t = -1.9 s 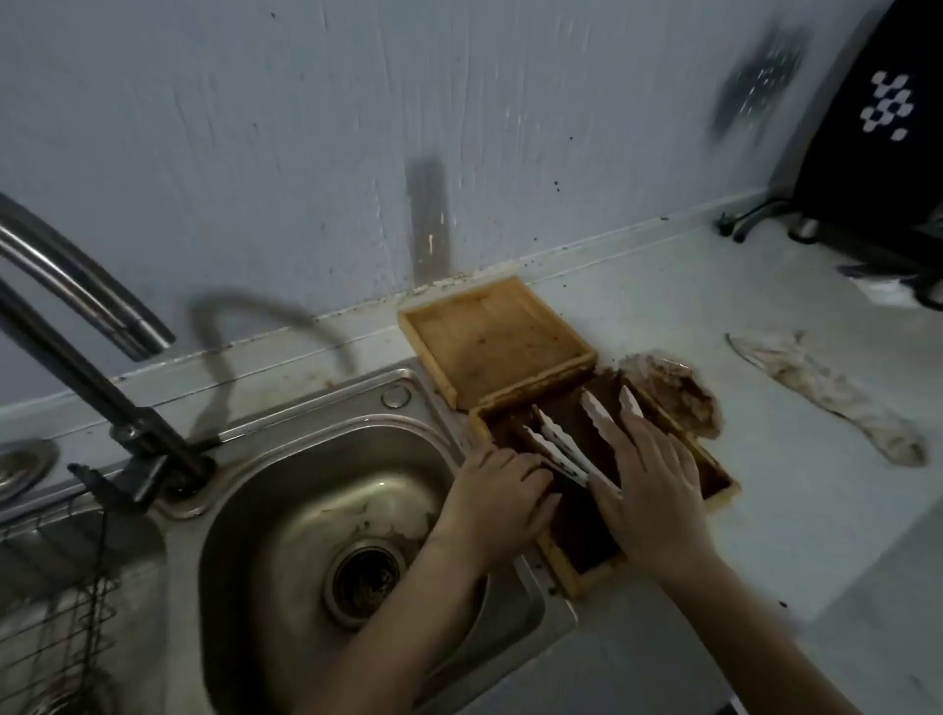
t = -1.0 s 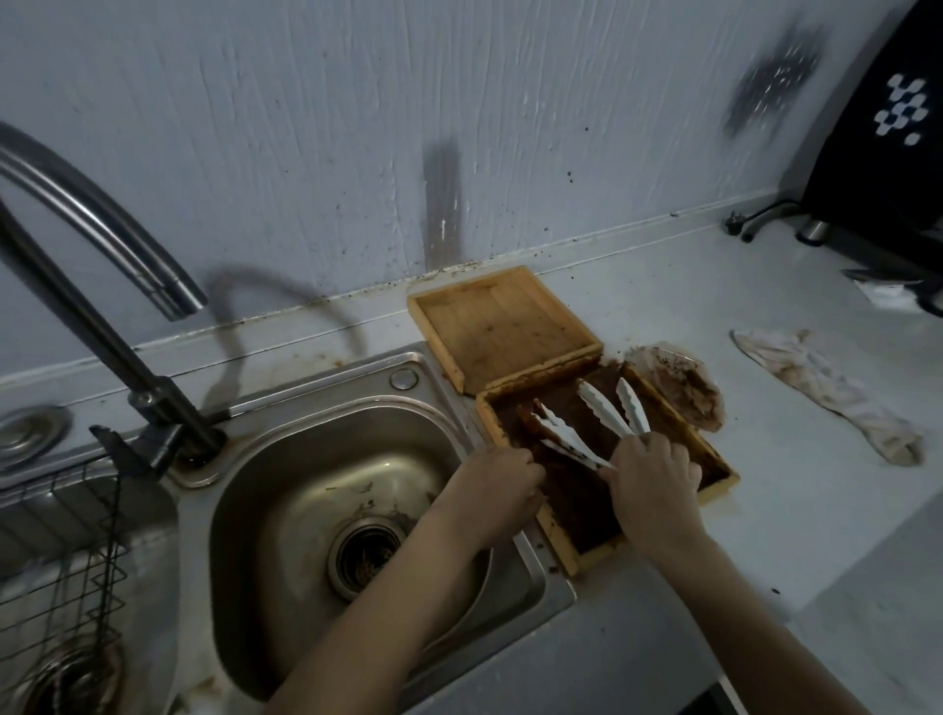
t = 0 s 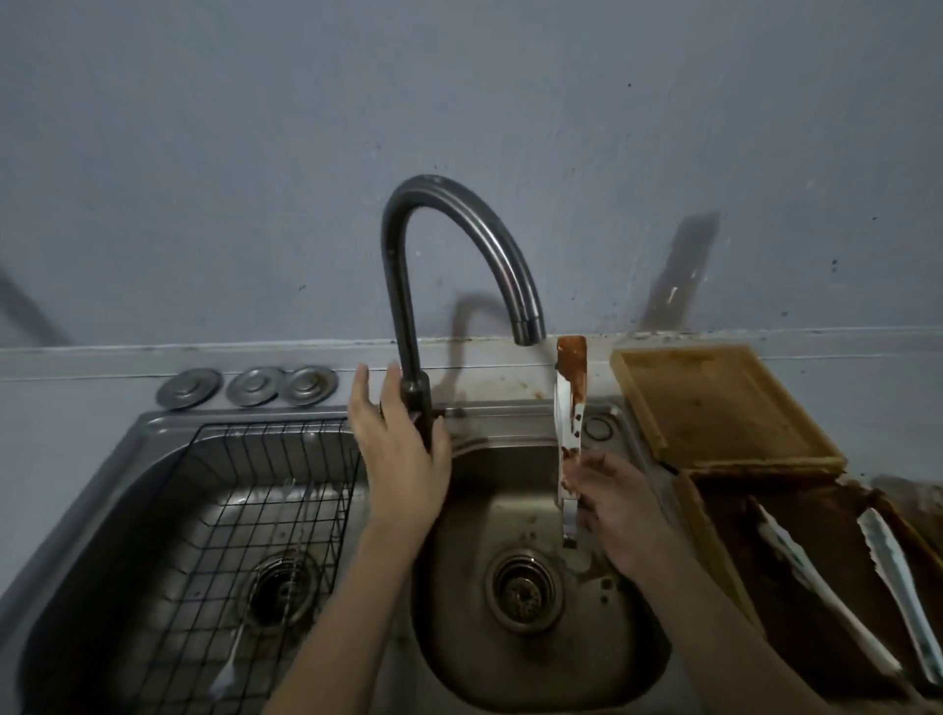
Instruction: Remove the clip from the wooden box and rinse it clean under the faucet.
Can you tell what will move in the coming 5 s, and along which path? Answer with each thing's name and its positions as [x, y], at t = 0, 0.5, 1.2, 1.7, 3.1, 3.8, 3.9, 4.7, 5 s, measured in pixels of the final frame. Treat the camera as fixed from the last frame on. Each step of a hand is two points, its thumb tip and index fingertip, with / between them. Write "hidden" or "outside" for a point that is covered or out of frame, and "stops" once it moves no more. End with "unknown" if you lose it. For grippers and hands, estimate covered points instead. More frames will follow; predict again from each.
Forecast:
white-tipped metal tongs: [569, 435] [530, 417] [532, 422] [522, 425] [517, 444] [504, 452] [509, 452] [497, 470] [499, 471]
metal faucet lever handle: [404, 413] [403, 411] [399, 421] [405, 417] [389, 430] stops
left hand: [437, 420]/[398, 369] [391, 400]/[404, 405] [382, 436]/[400, 425] [434, 435]/[427, 407] [486, 504]/[507, 490] [487, 521]/[496, 505] [501, 518]/[509, 508] [499, 479]/[511, 493] [495, 469]/[506, 490]
right hand: [561, 466]/[559, 468] [514, 443]/[521, 437] [516, 447]/[523, 440] [503, 453]/[510, 441] [503, 457]/[483, 462] [501, 453]/[474, 475] [508, 455]/[480, 476] [509, 482]/[512, 509] [509, 482]/[514, 512]

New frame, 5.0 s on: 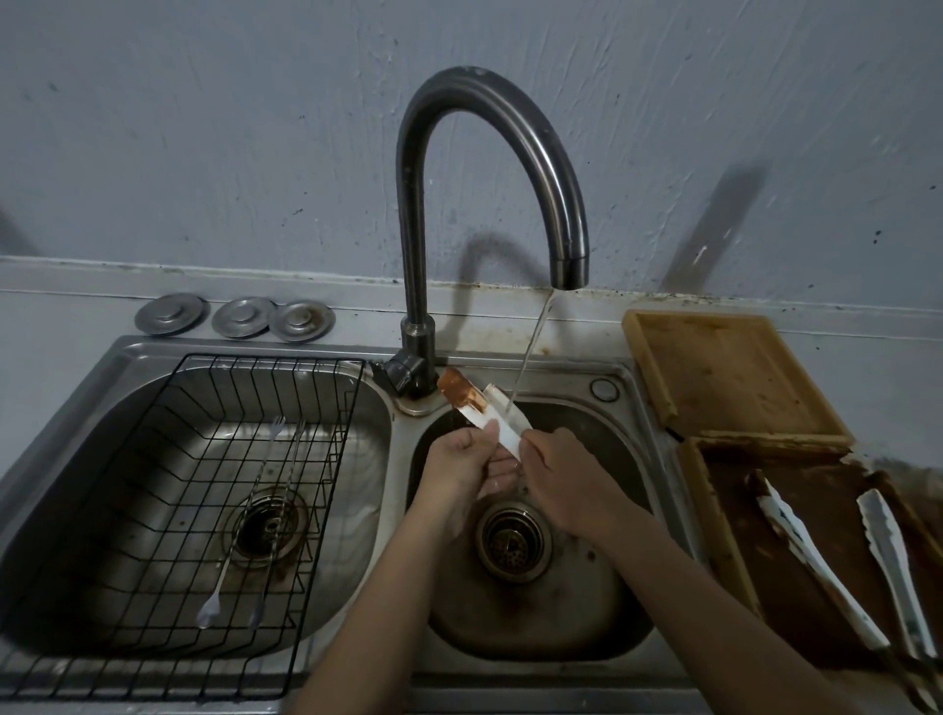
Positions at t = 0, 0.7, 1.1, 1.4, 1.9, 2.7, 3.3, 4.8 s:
white-tipped metal tongs: [505, 426] [535, 451] [539, 450] [544, 454] [565, 468] [578, 455] [582, 462] [591, 447]
left hand: [501, 424]/[512, 446] [484, 416]/[534, 467] [495, 425]/[539, 475] [485, 416]/[537, 473] [531, 446]/[537, 478] [528, 430]/[525, 445] [523, 425]/[523, 440] [483, 407]/[509, 413]
right hand: [515, 439]/[519, 469] [549, 465]/[557, 493] [558, 467]/[571, 501] [563, 470]/[571, 505] [591, 485]/[587, 504] [584, 486]/[594, 495] [592, 497]/[601, 511] [589, 471]/[617, 405]

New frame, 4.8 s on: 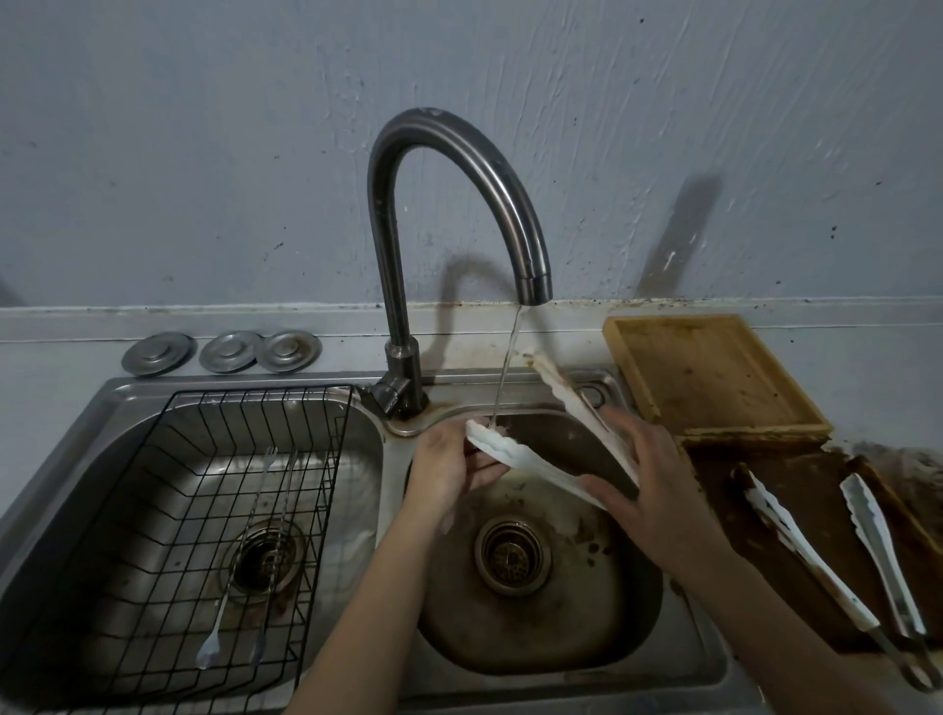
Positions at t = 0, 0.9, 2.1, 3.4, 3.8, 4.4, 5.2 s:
white-tipped metal tongs: [576, 453] [571, 454] [557, 464] [550, 463] [534, 425] [473, 415] [495, 431]
left hand: [470, 422]/[495, 426] [471, 402]/[494, 405] [500, 445]/[503, 426] [480, 409]/[517, 419] [504, 430]/[520, 417] [491, 450]/[508, 430] [512, 471]/[524, 449]
right hand: [574, 477]/[596, 411] [588, 462]/[580, 462] [569, 479]/[568, 488] [553, 471]/[552, 495] [531, 467]/[528, 457] [484, 412]/[487, 445] [510, 442]/[501, 460]

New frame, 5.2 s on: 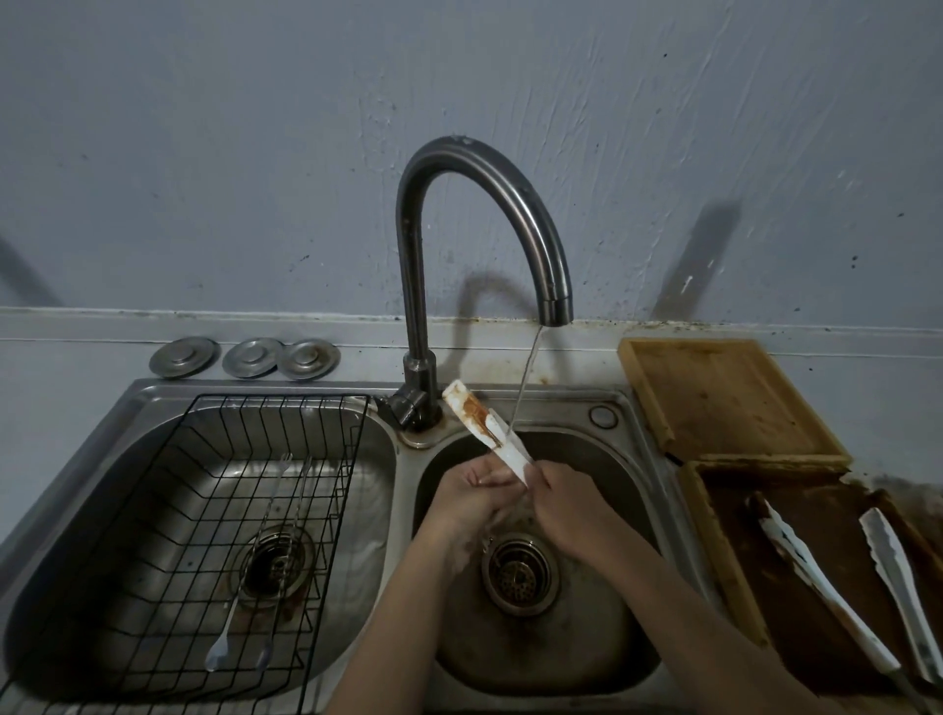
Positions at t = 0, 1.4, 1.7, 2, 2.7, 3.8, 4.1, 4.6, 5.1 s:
white-tipped metal tongs: [508, 447] [544, 504] [549, 499] [552, 494] [594, 464] [580, 466] [582, 473] [541, 475] [526, 484]
left hand: [524, 488]/[537, 466] [490, 450]/[517, 482] [523, 471]/[530, 488] [492, 455]/[530, 482] [496, 426]/[501, 430] [521, 458]/[518, 432] [519, 436]/[520, 428] [506, 418]/[520, 420] [498, 427]/[508, 409]
right hand: [523, 459]/[514, 476] [569, 512]/[577, 549] [581, 511]/[587, 549] [587, 509]/[594, 549] [602, 500]/[617, 507] [590, 514]/[586, 494] [585, 513]/[579, 503] [544, 500]/[560, 466] [546, 484]/[546, 530]

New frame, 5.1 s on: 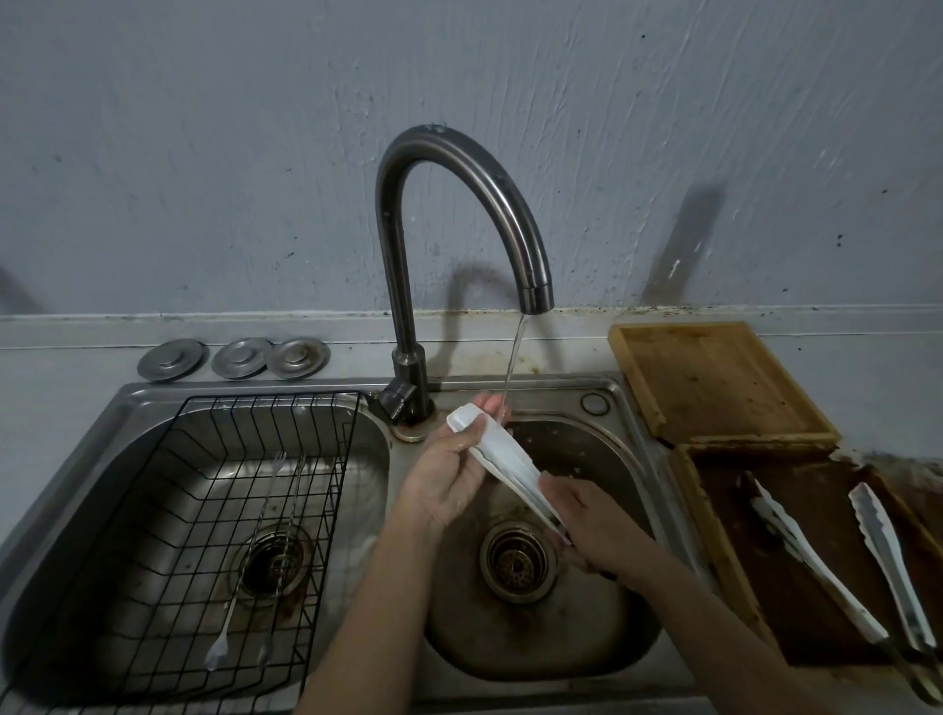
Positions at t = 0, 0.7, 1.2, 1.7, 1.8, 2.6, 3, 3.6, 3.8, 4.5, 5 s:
white-tipped metal tongs: [517, 473] [543, 479] [537, 480] [524, 483] [524, 478] [496, 417] [489, 445] [498, 449] [495, 455] [530, 418] [532, 602]
metal faucet lever handle: [385, 402] [385, 402] [385, 402] [385, 402] [385, 402] [385, 402] [385, 402] [377, 403] [385, 395] [391, 382] [394, 384]
left hand: [488, 418]/[497, 400] [538, 484]/[540, 466] [488, 409]/[493, 392] [486, 404]/[490, 412] [468, 419]/[477, 424] [484, 450]/[507, 446] [435, 453]/[443, 445] [382, 416]/[341, 403] [398, 398]/[364, 376] [393, 403]/[385, 385] [397, 410]/[382, 386]
right hand: [537, 473]/[539, 518] [562, 476]/[546, 528] [552, 476]/[535, 526] [539, 469]/[523, 522] [534, 456]/[521, 486] [486, 338]/[482, 387] [484, 430]/[520, 420] [504, 412]/[481, 461] [501, 427]/[483, 480] [546, 406]/[520, 445] [519, 575]/[547, 555]

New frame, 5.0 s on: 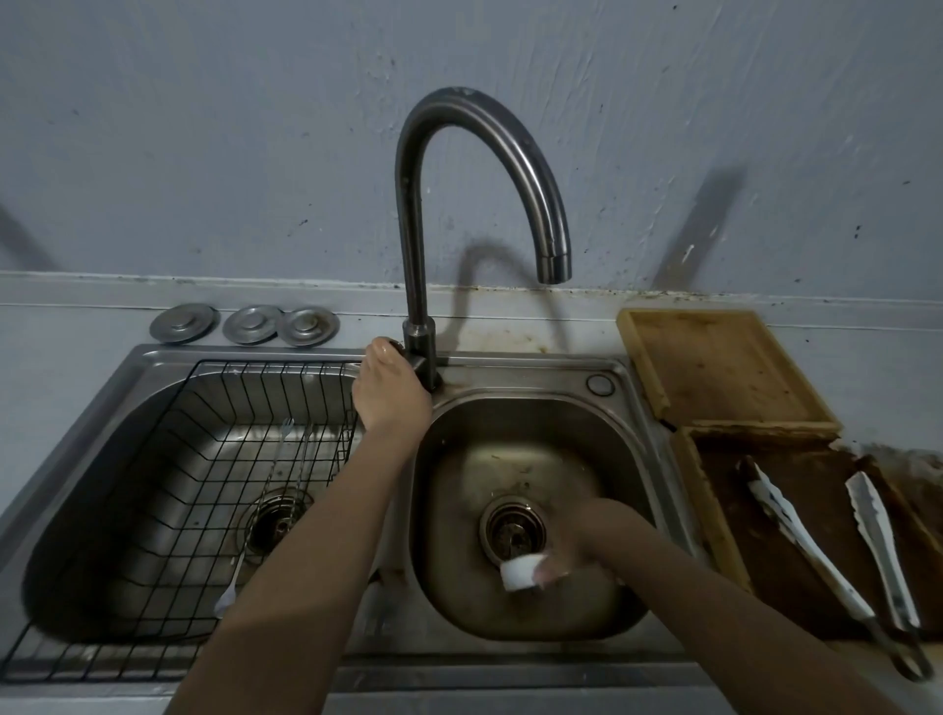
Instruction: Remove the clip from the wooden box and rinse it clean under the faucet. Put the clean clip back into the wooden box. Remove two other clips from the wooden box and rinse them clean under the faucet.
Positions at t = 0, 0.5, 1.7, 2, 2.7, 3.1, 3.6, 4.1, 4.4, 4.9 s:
white-tipped metal tongs: [530, 569] [523, 477] [705, 364] [701, 367] [706, 374] stops
white-tipped metal tongs: [852, 565] [852, 565] [852, 565] [852, 565] [800, 537] [789, 525] [695, 434] [563, 428] [550, 429] [545, 427]
left hand: [406, 381]/[392, 356] [408, 382]/[391, 357] [643, 424]/[672, 391] [642, 436]/[673, 391] [677, 521]/[730, 489] [679, 535]/[725, 503] [591, 396]/[615, 374] [413, 348]/[403, 320] [404, 350]/[404, 360] [400, 359]/[397, 374]
right hand: [519, 543]/[547, 526] [515, 489]/[541, 485] [697, 374]/[727, 357] [691, 377]/[712, 367] [837, 544]/[839, 540] [812, 553]/[820, 561] [745, 429]/[705, 428] [585, 412]/[562, 413] [565, 408]/[549, 409] [555, 415]/[554, 419]

